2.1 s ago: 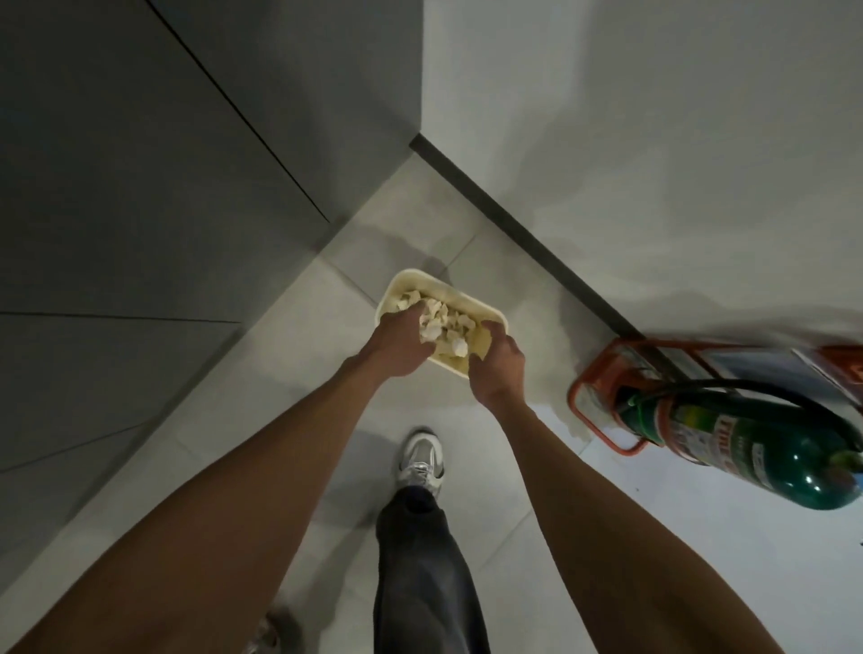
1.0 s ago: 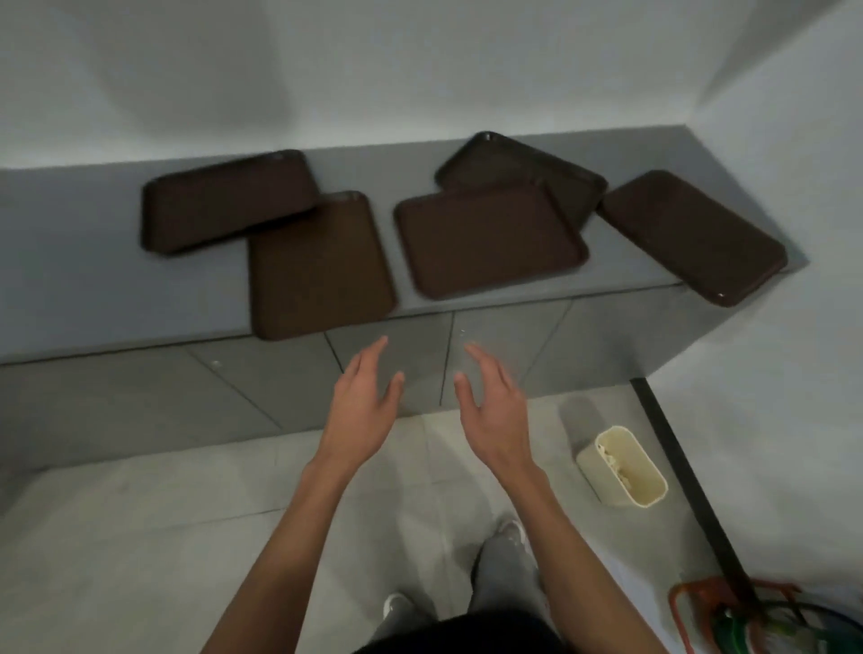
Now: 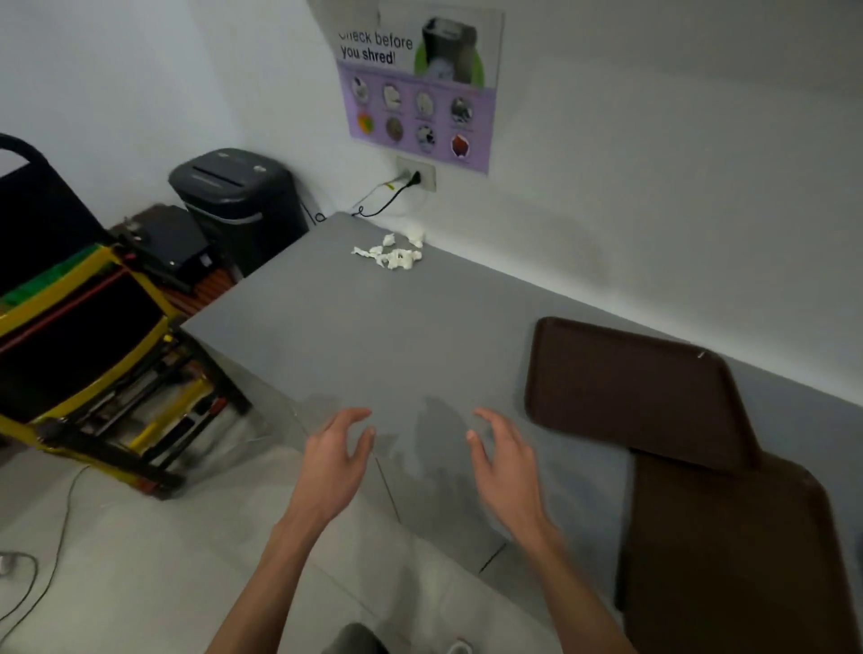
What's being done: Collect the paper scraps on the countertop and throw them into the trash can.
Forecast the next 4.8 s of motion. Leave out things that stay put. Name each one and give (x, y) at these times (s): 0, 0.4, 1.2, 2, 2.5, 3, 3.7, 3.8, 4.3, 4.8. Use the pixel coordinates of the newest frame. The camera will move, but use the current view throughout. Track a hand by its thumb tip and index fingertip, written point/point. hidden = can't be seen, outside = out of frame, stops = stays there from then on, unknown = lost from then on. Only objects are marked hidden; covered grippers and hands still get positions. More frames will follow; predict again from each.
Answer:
small white paper scrap: (388, 240) (388, 240) (387, 243) (405, 326) (568, 527) outside outside outside outside hidden
small white paper scrap: (415, 240) (415, 240) (406, 241) (448, 342) (624, 619) outside outside outside outside hidden
left hand: (371, 430)/(370, 415) (339, 316)/(344, 308) (378, 253)/(389, 248) (404, 333)/(388, 335) (564, 543)/(574, 539) outside outside outside outside outside
right hand: (474, 436)/(477, 417) (415, 322)/(420, 310) (411, 244)/(408, 245) (439, 343)/(439, 355) (608, 620)/(614, 602) outside outside outside outside outside

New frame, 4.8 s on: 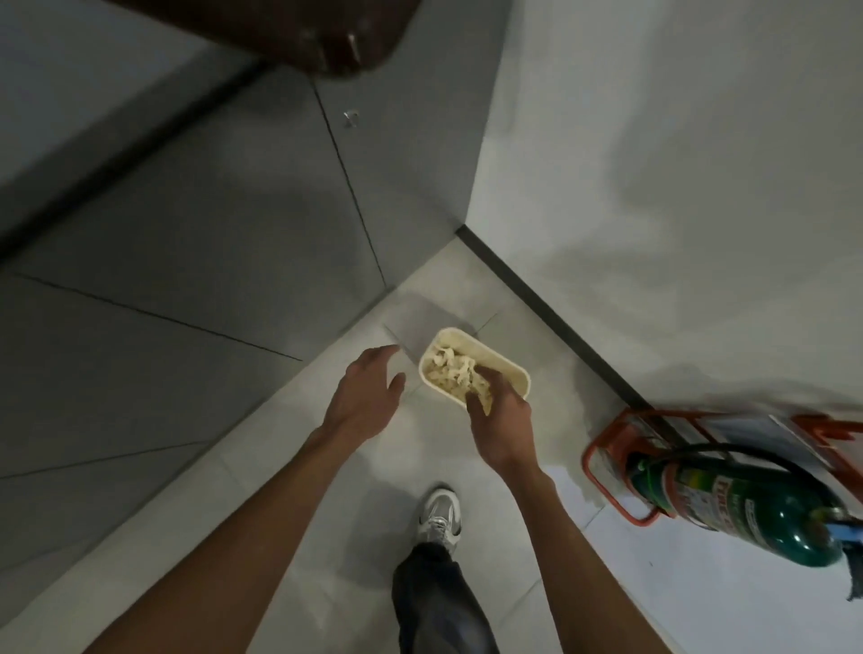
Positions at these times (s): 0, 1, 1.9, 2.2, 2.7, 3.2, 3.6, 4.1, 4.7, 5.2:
twisted white paper strip: hidden hidden hidden hidden hidden outside hidden hidden outside (251, 447)
tiny white paper ball: outside outside outside outside outside hidden hidden hidden hidden (449, 529)

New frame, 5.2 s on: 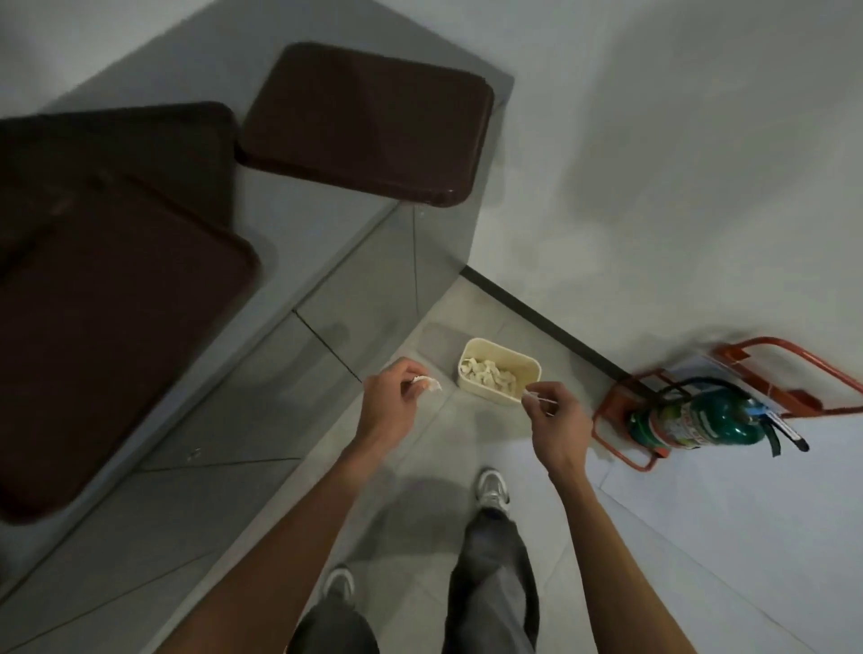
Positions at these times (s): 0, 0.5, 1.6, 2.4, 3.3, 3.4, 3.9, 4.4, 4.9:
twisted white paper strip: (426, 383) (487, 362) hidden hidden hidden hidden hidden hidden hidden
tiny white paper ball: (534, 396) (533, 372) hidden hidden hidden hidden hidden hidden hidden
left hand: (428, 382)/(427, 381) (489, 364)/(490, 365) outside outside outside outside outside outside outside
right hand: (527, 396)/(529, 389) (535, 377)/(531, 374) (254, 608)/(256, 552) outside outside outside outside outside outside

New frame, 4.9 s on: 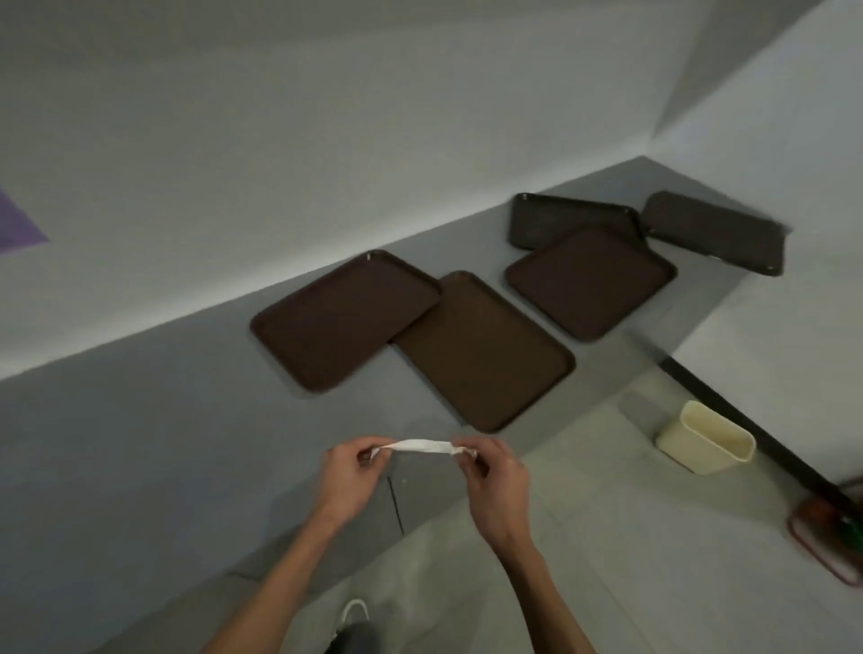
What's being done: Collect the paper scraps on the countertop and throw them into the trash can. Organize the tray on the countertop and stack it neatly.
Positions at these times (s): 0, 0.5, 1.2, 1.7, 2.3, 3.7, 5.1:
large crumpled white paper scrap: (421, 446) (664, 419) (800, 372) (779, 380) (727, 416) hidden hidden
left hand: (388, 456)/(397, 448) (633, 407)/(632, 406) (780, 372)/(782, 376) (768, 382)/(773, 381) (726, 419)/(722, 415) (754, 303)/(736, 291) (354, 387)/(342, 389)
right hand: (461, 458)/(454, 448) (713, 452)/(716, 441) outside (843, 410)/(839, 408) (752, 432)/(745, 427) (831, 289)/(821, 280) (461, 284)/(460, 279)

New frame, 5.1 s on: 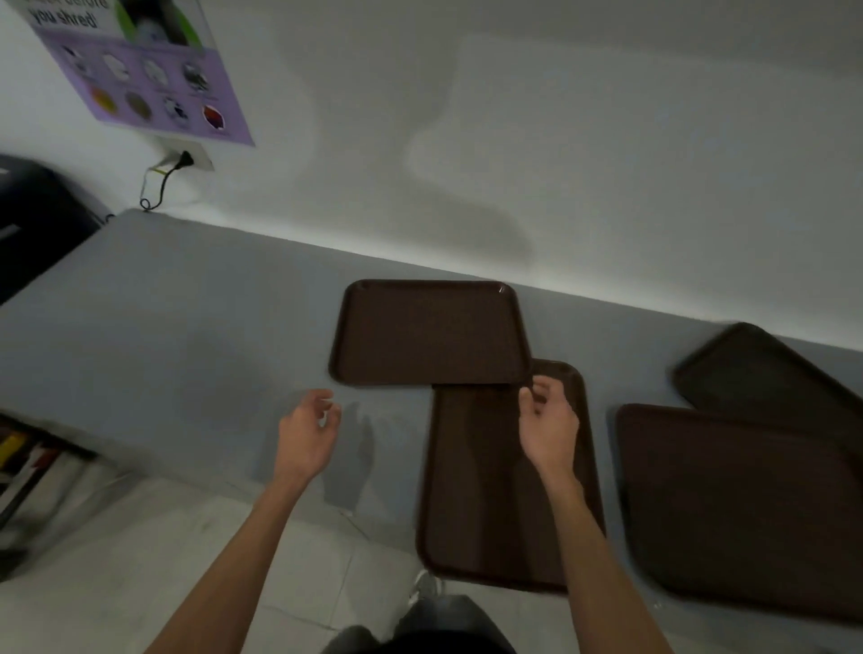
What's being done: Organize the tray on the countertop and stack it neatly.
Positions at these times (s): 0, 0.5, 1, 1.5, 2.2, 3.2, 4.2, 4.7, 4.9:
dark reddish-brown tray: (430, 334) (425, 333) (324, 339) (309, 362) (304, 358) (304, 358) (304, 358) hidden hidden
brown tray: (502, 479) (502, 479) (502, 479) (502, 479) (502, 479) (494, 456) (299, 349) (309, 363) (314, 363)
left hand: (336, 409)/(330, 401) (329, 367)/(322, 361) (212, 366)/(217, 354) (194, 383)/(205, 369) (355, 324)/(366, 303) (439, 340)/(451, 344) (196, 346)/(204, 340) (208, 363)/(218, 347) (212, 364)/(223, 345)
right hand: (526, 391)/(535, 382) (515, 368)/(520, 362) (403, 391)/(410, 379) (374, 431)/(390, 402) (463, 465)/(498, 452) (533, 566)/(552, 583) (385, 358)/(402, 360) (394, 369)/(412, 365) (398, 378)/(417, 366)

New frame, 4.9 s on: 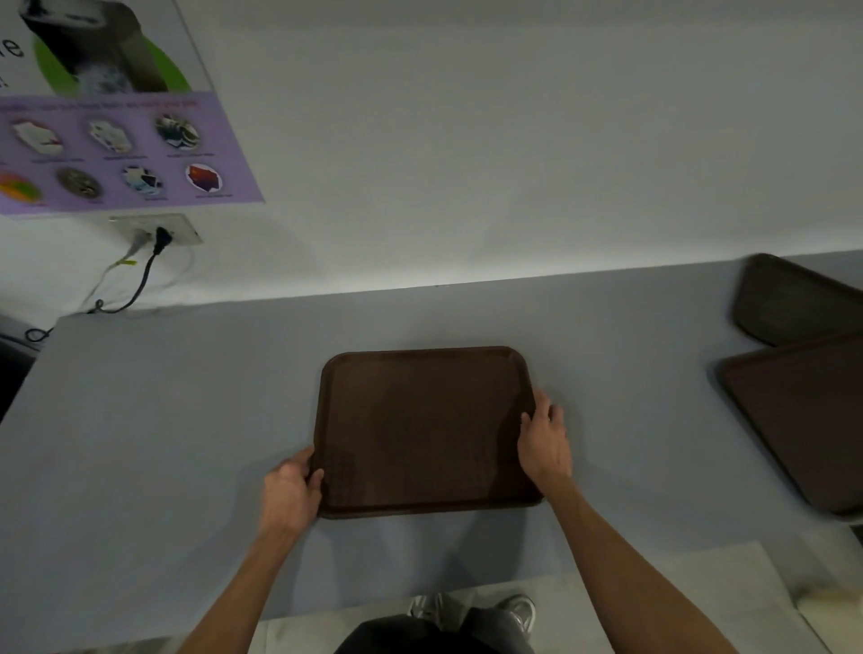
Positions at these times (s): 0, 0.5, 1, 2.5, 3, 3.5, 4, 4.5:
brown tray: (427, 432) (451, 427) (443, 422) (443, 422) (443, 422) hidden hidden hidden
dark reddish-brown tray: (805, 421) (805, 421) (805, 421) (766, 386) (598, 380) (463, 419) (461, 415) (468, 414)
left hand: (316, 478)/(316, 451) (351, 478)/(345, 453) (468, 448)/(461, 415) (665, 383)/(646, 376) (486, 391)/(473, 378) (350, 452)/(345, 438) (353, 445)/(346, 421) (454, 399)/(446, 368)
right hand: (529, 415)/(538, 395) (568, 473)/(567, 445) (692, 484)/(693, 464) outside (736, 387)/(731, 393) (577, 424)/(574, 424) (564, 421)/(572, 402) (630, 407)/(628, 394)

